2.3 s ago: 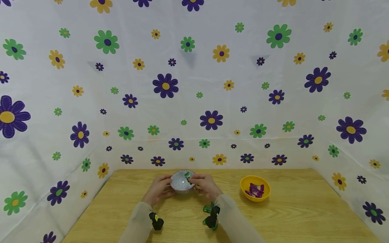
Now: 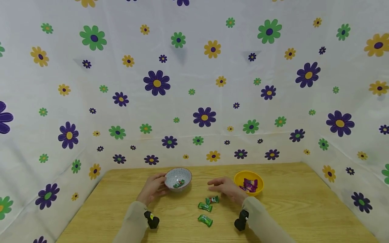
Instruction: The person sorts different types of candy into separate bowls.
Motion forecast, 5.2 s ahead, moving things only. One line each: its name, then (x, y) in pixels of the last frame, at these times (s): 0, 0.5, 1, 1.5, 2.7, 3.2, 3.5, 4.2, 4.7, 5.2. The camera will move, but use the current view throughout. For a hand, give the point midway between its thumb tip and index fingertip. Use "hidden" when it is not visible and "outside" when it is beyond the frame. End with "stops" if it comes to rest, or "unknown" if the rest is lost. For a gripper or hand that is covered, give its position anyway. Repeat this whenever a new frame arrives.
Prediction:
green wrapped candy: (212, 200) (212, 200) (211, 200) (210, 199) (211, 198) (211, 193) (209, 190) (201, 185) (196, 181) (190, 178)
right hand: (202, 181) (204, 188) (206, 193) (204, 194) (205, 194) (204, 190) (202, 187) (195, 183) (190, 180) (184, 176)

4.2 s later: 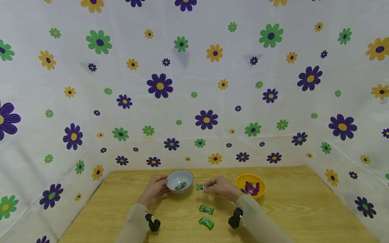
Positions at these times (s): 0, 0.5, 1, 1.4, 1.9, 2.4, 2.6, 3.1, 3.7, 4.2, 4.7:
green wrapped candy: (202, 187) (198, 183) (191, 180) (187, 180) (186, 180) (186, 180) (185, 182) (179, 181) stops
right hand: (196, 185) (192, 182) (186, 178) (181, 178) (180, 177) (180, 177) (179, 178) (183, 176) (188, 176) (193, 179) (196, 183)

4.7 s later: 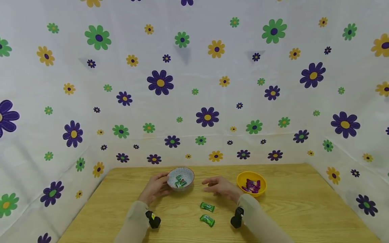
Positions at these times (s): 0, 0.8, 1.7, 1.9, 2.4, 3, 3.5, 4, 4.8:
green wrapped candy: (207, 207) (207, 207) (208, 207) (210, 207) (209, 199) (204, 191) (200, 187) (195, 179) (177, 181)
right hand: (197, 181) (200, 196) (200, 201) (201, 200) (200, 195) (196, 189) (194, 185) (191, 179) (181, 172)

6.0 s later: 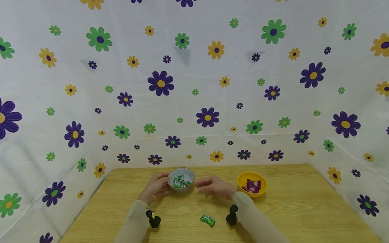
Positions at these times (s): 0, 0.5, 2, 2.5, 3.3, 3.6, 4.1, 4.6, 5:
green wrapped candy: (208, 220) (208, 220) (208, 220) (208, 218) (205, 207) (202, 201) (197, 190) (192, 180) (190, 175)
right hand: (191, 182) (195, 197) (198, 211) (199, 210) (198, 199) (195, 194) (191, 184) (187, 173) (185, 167)

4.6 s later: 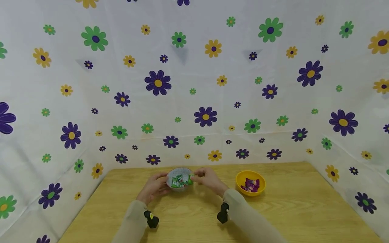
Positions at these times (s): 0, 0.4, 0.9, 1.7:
green wrapped candy: (191, 180) (188, 174) (186, 175) (180, 179)

